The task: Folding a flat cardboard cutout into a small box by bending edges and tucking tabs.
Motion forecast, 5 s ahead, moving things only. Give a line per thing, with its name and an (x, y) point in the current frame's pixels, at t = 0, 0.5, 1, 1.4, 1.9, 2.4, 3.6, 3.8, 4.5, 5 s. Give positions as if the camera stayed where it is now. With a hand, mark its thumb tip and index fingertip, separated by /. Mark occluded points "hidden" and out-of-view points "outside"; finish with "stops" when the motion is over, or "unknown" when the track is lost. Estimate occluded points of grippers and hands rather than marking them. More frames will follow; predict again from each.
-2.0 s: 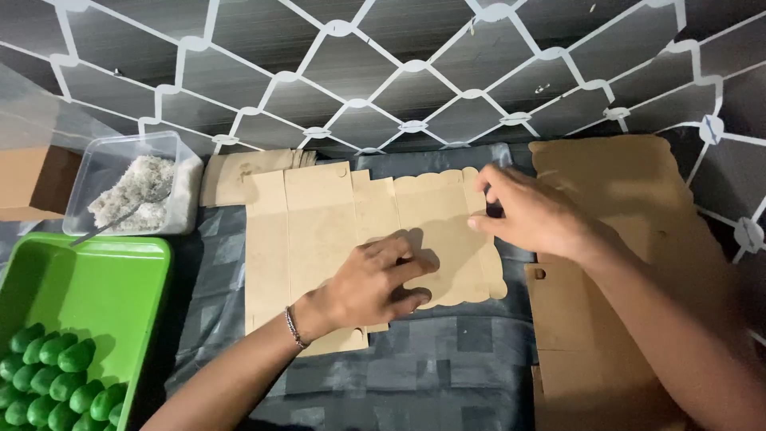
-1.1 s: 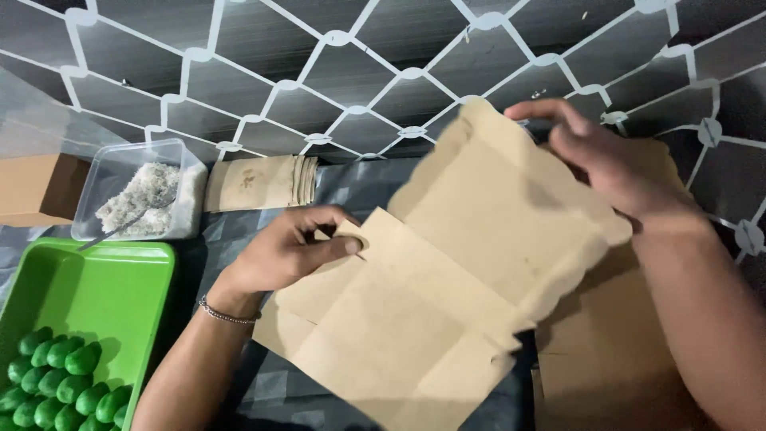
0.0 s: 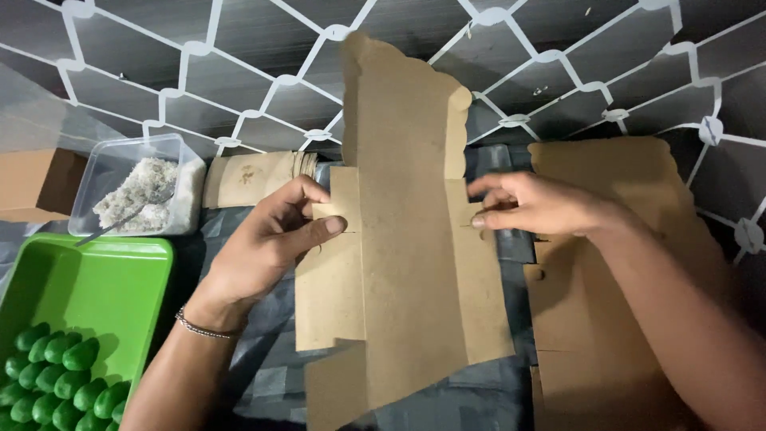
brown cardboard box cutout with scalloped lid: (405, 227) (454, 218) (426, 251) (419, 253) (415, 253) (423, 219) (453, 269) (449, 269) (428, 272) (414, 225)
left hand: (335, 224)/(331, 213) (389, 290)/(378, 311) (427, 399)/(412, 386) (428, 360)/(454, 294) (429, 351)/(439, 296) (407, 283)/(412, 268) (423, 314)/(418, 324) (355, 257)/(349, 228) (323, 181)/(319, 169) (436, 322)/(437, 283)
right hand: (482, 223)/(466, 192) (533, 154)/(536, 129) (458, 186)/(453, 179) (447, 191)/(447, 190) (509, 185)/(496, 183) (532, 157)/(541, 136) (501, 223)/(532, 215) (514, 243)/(537, 223) (499, 277)/(493, 279) (463, 246)/(458, 236)

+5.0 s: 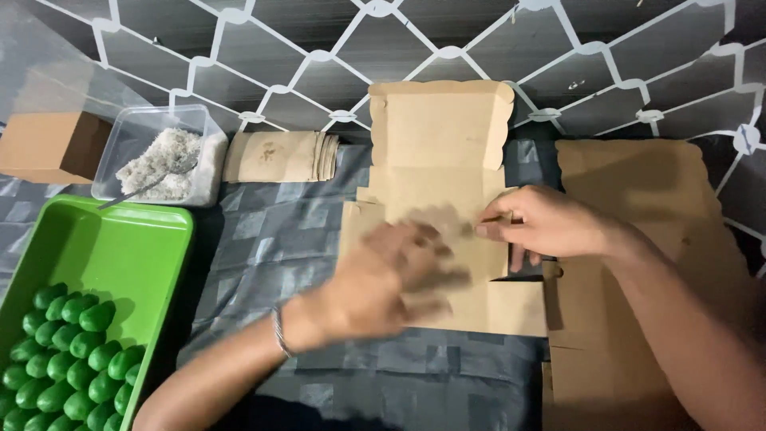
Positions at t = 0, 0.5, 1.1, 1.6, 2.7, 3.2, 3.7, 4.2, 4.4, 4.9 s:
brown cardboard box cutout with scalloped lid: (437, 213) (467, 187) (483, 189) (493, 193) (504, 194) (507, 192) stops
left hand: (453, 310)/(458, 272) (411, 284)/(445, 275) (390, 254)/(404, 260) (370, 247)/(378, 242) (435, 227)/(441, 225) (438, 233)/(438, 234) (441, 231)/(429, 234) (438, 236)/(431, 234) (425, 235)/(427, 237) (425, 238)/(422, 239)
right hand: (485, 237)/(478, 228) (512, 272)/(482, 246) (482, 230)/(487, 230) (477, 268)/(476, 273) (425, 254)/(430, 263) (433, 252)/(441, 262) (434, 245)/(451, 269) (433, 241)/(447, 264) stops

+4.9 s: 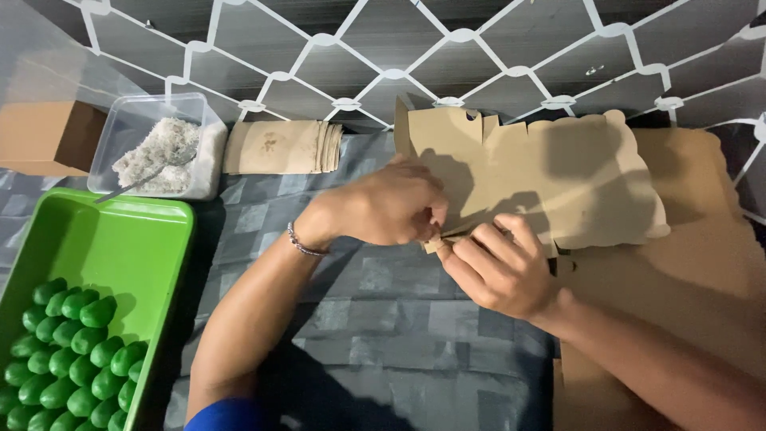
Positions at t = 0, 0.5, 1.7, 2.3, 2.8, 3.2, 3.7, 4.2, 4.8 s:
brown cardboard box cutout with scalloped lid: (521, 180) (522, 178) (522, 181) (512, 180) (517, 182) (520, 178) (517, 173) (499, 169) (466, 161)
left hand: (435, 232)/(432, 234) (433, 240)/(428, 238) (440, 230)/(457, 214) (432, 235)/(461, 204) (427, 240)/(429, 242) (438, 236)/(425, 243) (442, 236)/(427, 240) (443, 235)/(446, 230) (441, 232)/(440, 226)
right hand: (442, 234)/(462, 266) (435, 238)/(445, 250) (438, 235)/(445, 242) (474, 270)/(490, 216) (510, 252)/(520, 254) (520, 235)/(532, 228) (544, 234)/(563, 242) (525, 239)/(504, 228) (489, 231)/(466, 223)

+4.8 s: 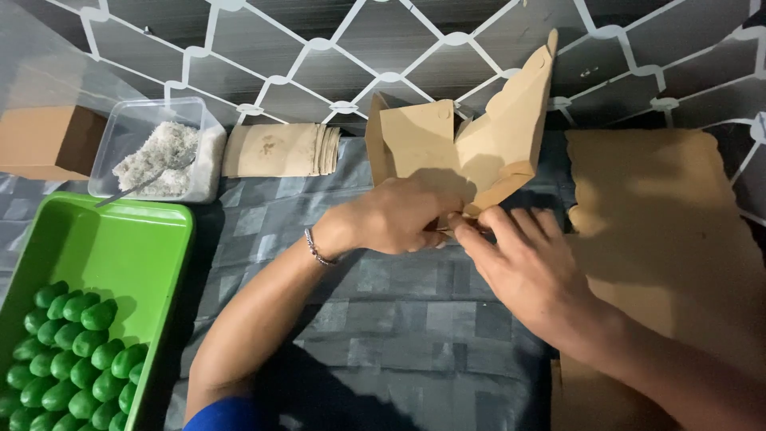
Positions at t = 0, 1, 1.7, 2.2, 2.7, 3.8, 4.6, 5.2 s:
brown cardboard box cutout with scalloped lid: (461, 162) (431, 154) (435, 154) (427, 155) (429, 158) (416, 159) (409, 167) (419, 163)
left hand: (438, 233)/(437, 226) (443, 237)/(421, 231) (441, 208)/(441, 220) (443, 211)/(424, 224) (443, 215)/(424, 224) (437, 219)/(427, 222) (437, 225)/(434, 230) (446, 224)/(452, 222)
right hand: (485, 231)/(461, 223) (460, 221)/(455, 219) (455, 218)/(453, 222) (461, 222)/(466, 250) (456, 230)/(471, 261) (459, 217)/(454, 244) (464, 223)/(459, 251) (460, 231)/(452, 236)

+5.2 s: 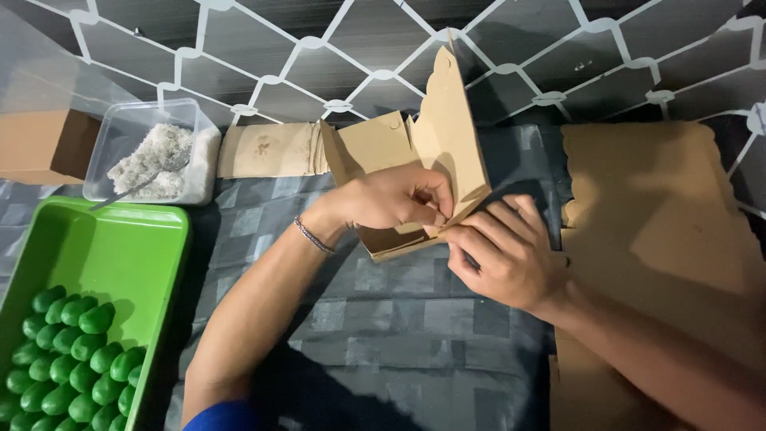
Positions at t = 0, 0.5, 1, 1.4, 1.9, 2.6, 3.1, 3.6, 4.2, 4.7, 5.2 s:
brown cardboard box cutout with scalloped lid: (413, 162) (413, 163) (405, 163) (405, 163) (408, 163) (413, 163) (409, 157) (427, 185) (409, 195) (379, 211) (350, 218)
left hand: (441, 222)/(448, 220) (434, 224)/(441, 222) (436, 233)/(439, 229) (437, 227)/(442, 229) (433, 232)/(445, 225) (432, 230)/(442, 230) (446, 221)/(445, 206) (431, 265)/(446, 204) (434, 295)/(442, 274) (464, 319)/(462, 257) (456, 276)/(475, 236)
right hand: (455, 229)/(446, 235) (455, 228)/(448, 237) (456, 224)/(455, 237) (452, 225)/(452, 240) (455, 227)/(450, 239) (447, 231)/(456, 234) (460, 222)/(468, 202) (496, 185)/(498, 164) (503, 170)/(477, 164) (469, 198)/(471, 192) (466, 211)/(455, 171)

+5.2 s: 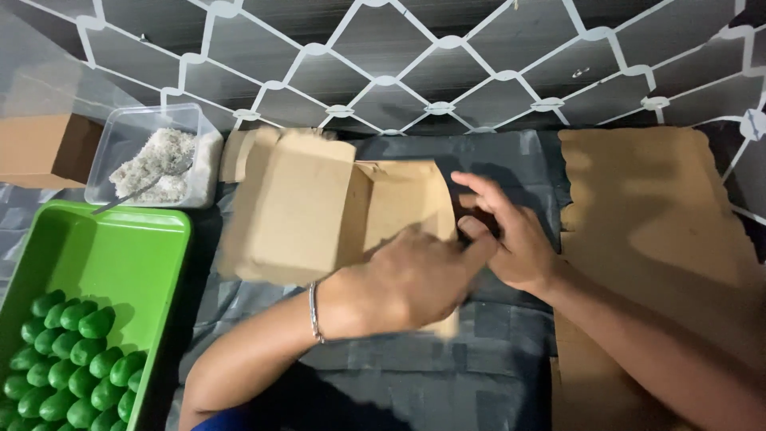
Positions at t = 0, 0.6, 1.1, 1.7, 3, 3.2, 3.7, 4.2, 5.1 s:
brown cardboard box cutout with scalloped lid: (353, 221) (371, 213) (371, 213) (366, 206) (368, 181) (371, 179) (371, 178) (370, 178) (372, 190)
left hand: (458, 279)/(476, 239) (434, 298)/(440, 254) (440, 268)/(457, 243) (400, 304)/(410, 267) (378, 238)/(382, 236) (401, 237)/(388, 224) (377, 235)/(375, 237) (375, 211)/(363, 219) (401, 235)/(387, 241)
right hand: (467, 214)/(456, 176) (469, 212)/(457, 181) (471, 225)/(459, 181) (474, 217)/(461, 182) (447, 250)/(441, 234) (443, 254)/(440, 232) (441, 253)/(440, 231) (454, 247)/(439, 227) (454, 219)/(451, 208)

